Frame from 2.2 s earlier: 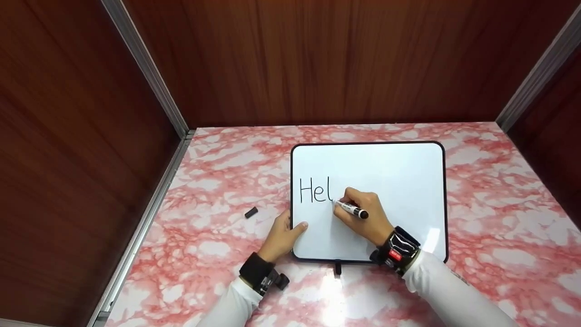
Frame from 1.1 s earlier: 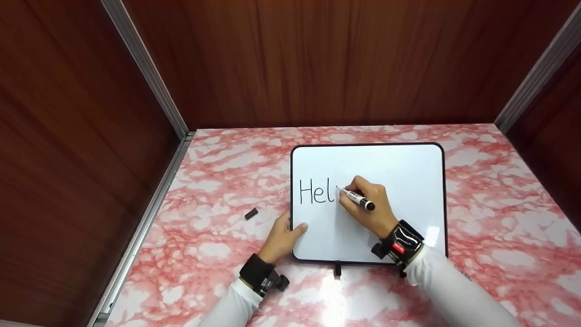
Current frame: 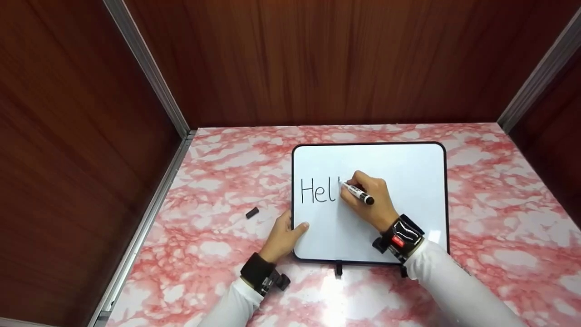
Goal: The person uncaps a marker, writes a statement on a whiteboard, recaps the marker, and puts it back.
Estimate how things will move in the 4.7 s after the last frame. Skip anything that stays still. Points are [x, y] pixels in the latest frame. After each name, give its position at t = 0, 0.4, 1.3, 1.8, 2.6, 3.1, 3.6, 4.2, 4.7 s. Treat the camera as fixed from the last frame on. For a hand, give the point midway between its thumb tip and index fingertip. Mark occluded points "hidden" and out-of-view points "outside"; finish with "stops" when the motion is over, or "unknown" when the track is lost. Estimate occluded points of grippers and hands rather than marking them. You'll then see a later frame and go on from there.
black and white whiteboard marker: [358, 193] [358, 196] [358, 209] [363, 210] [370, 203] [369, 199] [367, 206] [372, 211] [378, 206]
right hand: [352, 186] [352, 190] [353, 203] [358, 204] [363, 197] [362, 193] [361, 200] [366, 205] [371, 199]

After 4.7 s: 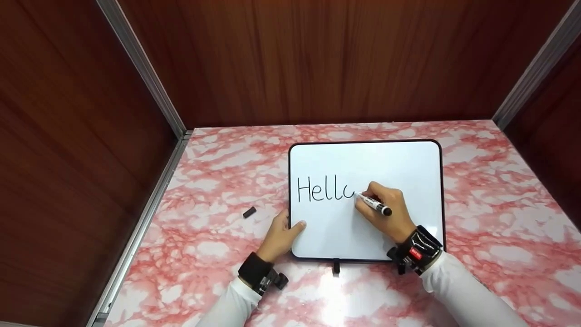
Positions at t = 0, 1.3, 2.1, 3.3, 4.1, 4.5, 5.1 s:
black and white whiteboard marker: [374, 203] [366, 198] [392, 198] [391, 201] [392, 209] [396, 201] [397, 202]
right hand: [367, 197] [358, 191] [384, 190] [383, 194] [384, 202] [389, 194] [390, 193]

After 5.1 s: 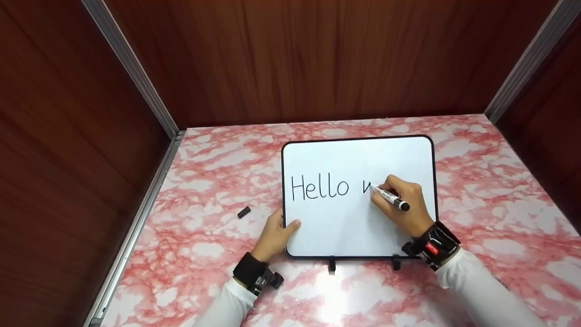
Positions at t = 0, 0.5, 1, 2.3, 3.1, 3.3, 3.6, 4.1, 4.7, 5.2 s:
black and white whiteboard marker: [391, 198] [394, 206] [395, 204] [398, 196] [400, 198] [399, 202] [400, 206] [405, 207] [410, 198] [403, 195]
right hand: [384, 190] [386, 199] [388, 198] [389, 188] [393, 191] [391, 194] [392, 198] [397, 200] [402, 190] [395, 187]

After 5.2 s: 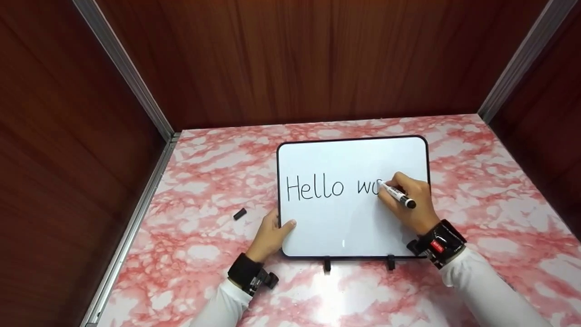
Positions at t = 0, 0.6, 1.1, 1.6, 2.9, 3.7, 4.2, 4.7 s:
black and white whiteboard marker: [398, 194] [400, 196] [409, 194] [408, 198] [410, 197] [414, 195] [417, 186] [416, 189]
right hand: [390, 187] [391, 189] [400, 187] [399, 191] [402, 190] [405, 187] [409, 179] [409, 181]

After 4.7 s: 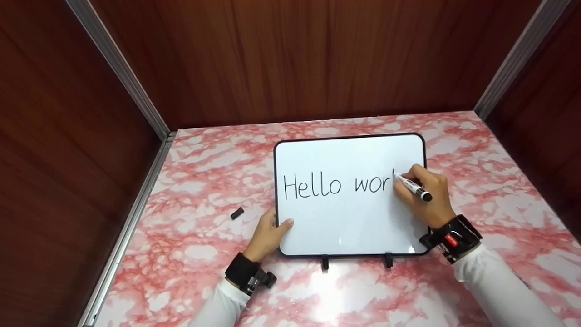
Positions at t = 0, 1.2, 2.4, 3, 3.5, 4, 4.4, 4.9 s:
black and white whiteboard marker: [413, 186] [413, 203] [427, 195] [422, 193] [420, 201] [425, 203] [428, 201] [430, 192]
right hand: [406, 179] [407, 197] [418, 187] [414, 186] [412, 193] [418, 196] [419, 194] [419, 183]

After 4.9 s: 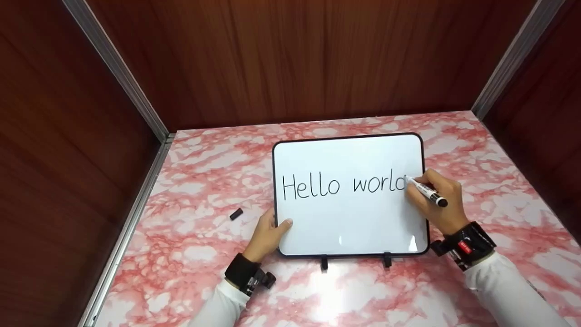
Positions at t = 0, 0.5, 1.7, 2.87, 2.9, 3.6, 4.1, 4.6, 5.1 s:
right hand: [417, 182] [417, 174] [417, 190] [419, 195] [419, 195] [428, 179] [427, 179] [427, 185] [426, 191]

